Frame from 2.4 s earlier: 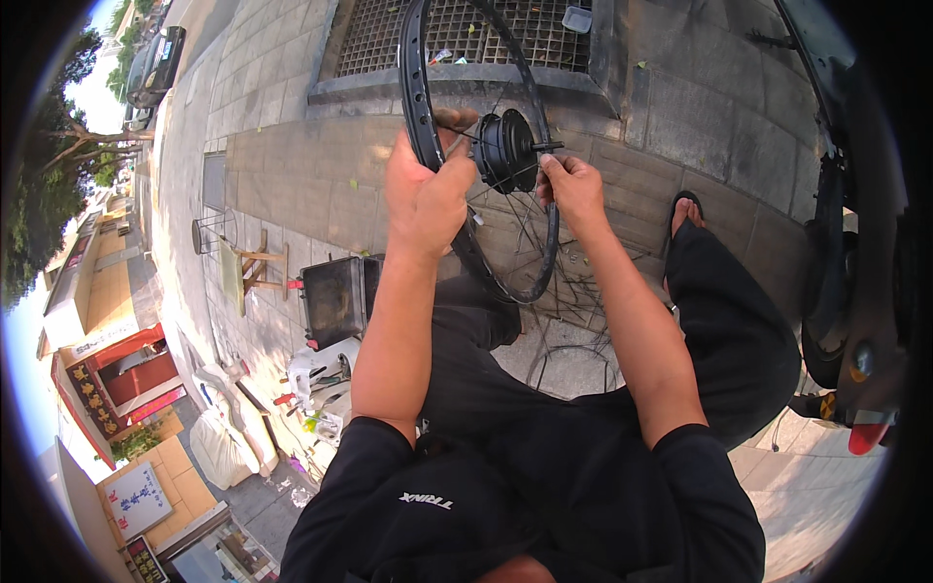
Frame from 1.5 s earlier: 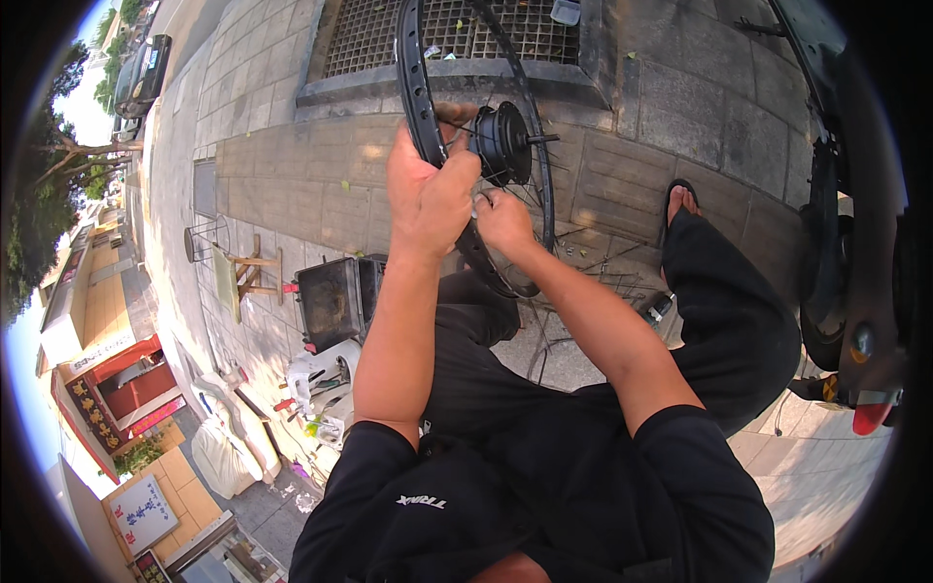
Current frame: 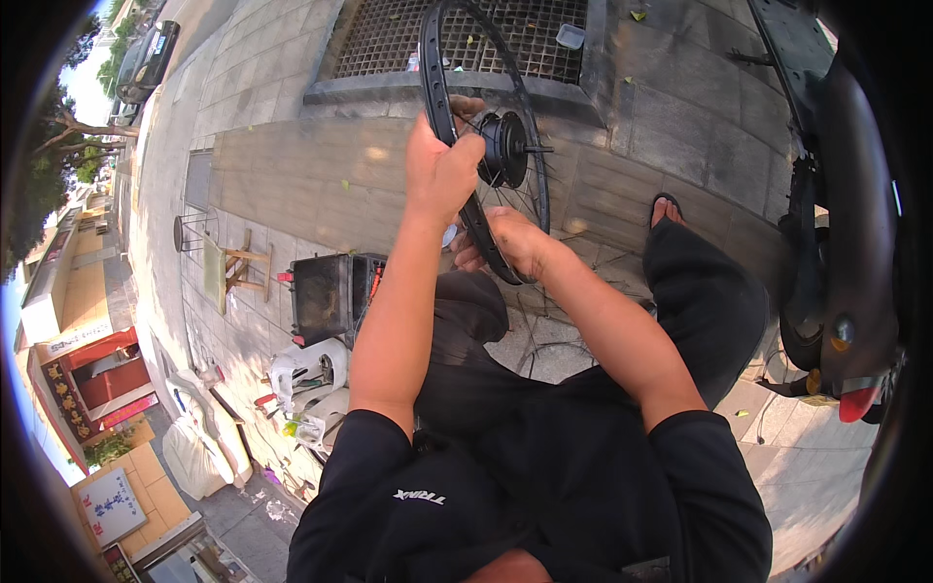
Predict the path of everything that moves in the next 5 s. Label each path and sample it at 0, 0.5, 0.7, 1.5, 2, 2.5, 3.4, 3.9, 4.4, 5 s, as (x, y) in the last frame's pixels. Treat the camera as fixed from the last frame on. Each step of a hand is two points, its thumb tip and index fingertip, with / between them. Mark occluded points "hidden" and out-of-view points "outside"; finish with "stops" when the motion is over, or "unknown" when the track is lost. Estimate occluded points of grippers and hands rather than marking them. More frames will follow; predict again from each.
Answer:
left hand: (476, 136)/(474, 106) (478, 136)/(475, 101) (472, 140)/(468, 105) (457, 142)/(453, 108) (446, 146)/(443, 112) (452, 152)/(446, 120) (458, 153)/(453, 117) stops
right hand: (463, 217)/(457, 233) (488, 201)/(484, 211) (494, 202)/(489, 206) (500, 207)/(498, 214) (488, 202)/(485, 209) (486, 206)/(481, 218) stops

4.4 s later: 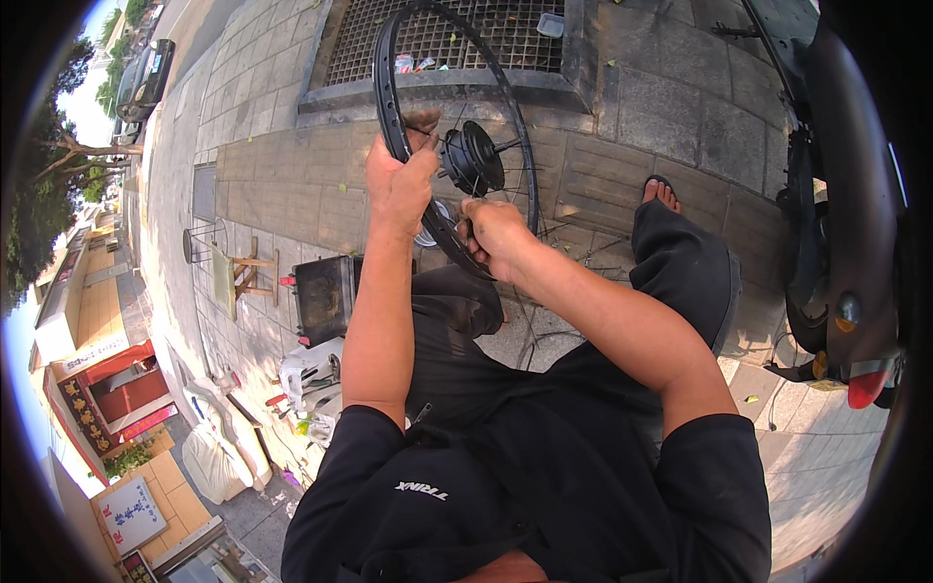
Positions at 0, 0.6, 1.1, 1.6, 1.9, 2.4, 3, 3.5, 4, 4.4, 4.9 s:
black wheel rim with hub motor: (466, 154) (468, 154) (467, 153) (467, 153) (467, 152) (467, 152) (458, 155) (452, 153) (454, 146) (458, 146) (474, 199)
left hand: (430, 149)/(426, 116) (431, 148)/(427, 115) (434, 148)/(428, 115) (435, 147)/(429, 115) (436, 147)/(429, 114) (435, 148)/(429, 114) (374, 117)/(415, 106) (384, 120)/(402, 111) (402, 122)/(428, 122) (425, 142)/(460, 152) (395, 121)/(436, 132)
right hand: (465, 202)/(460, 218) (465, 202)/(462, 218) (465, 202)/(462, 217) (465, 201)/(464, 217) (465, 200)/(464, 216) (464, 201)/(463, 215) (476, 199)/(470, 207) (486, 188)/(473, 198) (488, 173)/(485, 190) (488, 168)/(468, 170) (478, 175)/(472, 186)

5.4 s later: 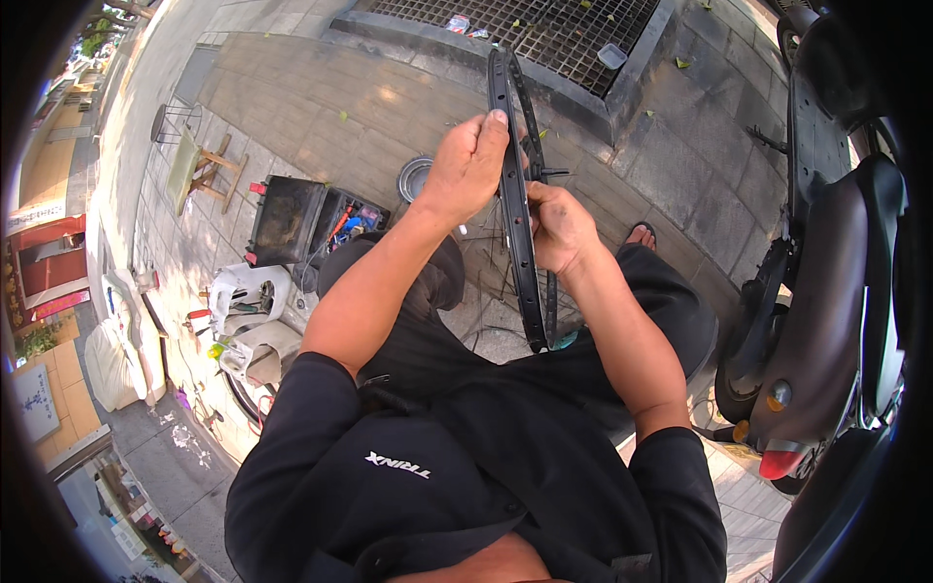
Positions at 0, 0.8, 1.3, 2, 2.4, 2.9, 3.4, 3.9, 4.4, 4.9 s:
black wheel rim with hub motor: (519, 184) (540, 139) (545, 135) (547, 133) (548, 133) (532, 139) (520, 140) (547, 135) (558, 128) (569, 126)
left hand: (502, 113)/(521, 138) (527, 113)/(528, 128) (532, 104)/(535, 122) (534, 101)/(537, 120) (537, 102)/(539, 119) (557, 240)/(546, 154) (551, 234)/(537, 176) (573, 231)/(565, 181) (547, 224)/(555, 183) (556, 220)/(565, 171)
right hand: (518, 180)/(513, 192) (535, 166)/(528, 172) (536, 167)/(529, 175) (536, 164)/(529, 171) (535, 167)/(527, 173) (530, 180)/(516, 181) (525, 186)/(514, 188) (567, 182)/(554, 182) (549, 172)/(529, 175) (607, 152)/(605, 103)

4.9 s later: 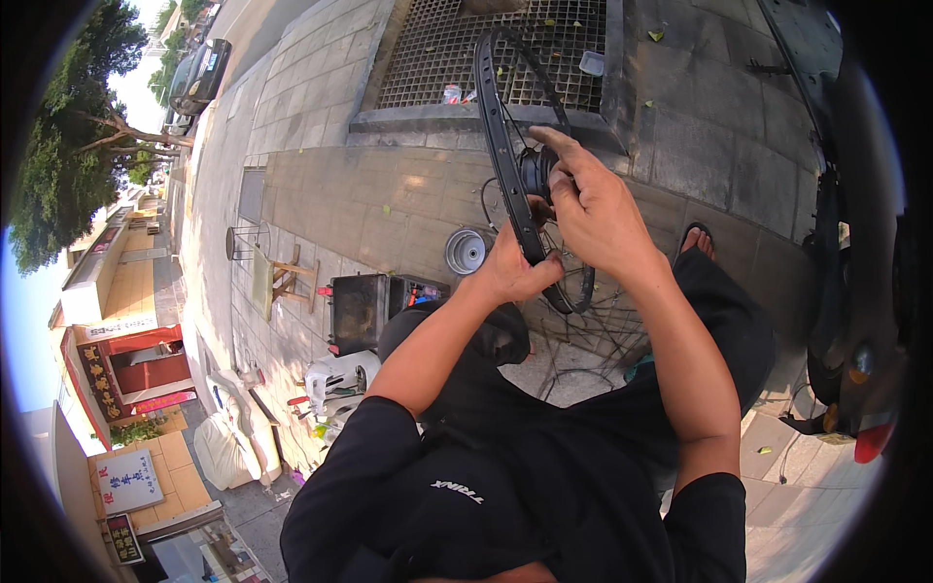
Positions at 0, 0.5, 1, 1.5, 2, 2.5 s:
left hand: (557, 262)/(551, 212) (572, 272)/(565, 217) (579, 270)/(571, 212) (572, 259)/(561, 216) (536, 276)/(529, 232) (547, 285)/(544, 240)
right hand: (563, 183)/(544, 136) (576, 172)/(538, 105) (591, 186)/(542, 152) (627, 167)/(615, 151) (625, 296)/(632, 293) (618, 307)/(626, 304)

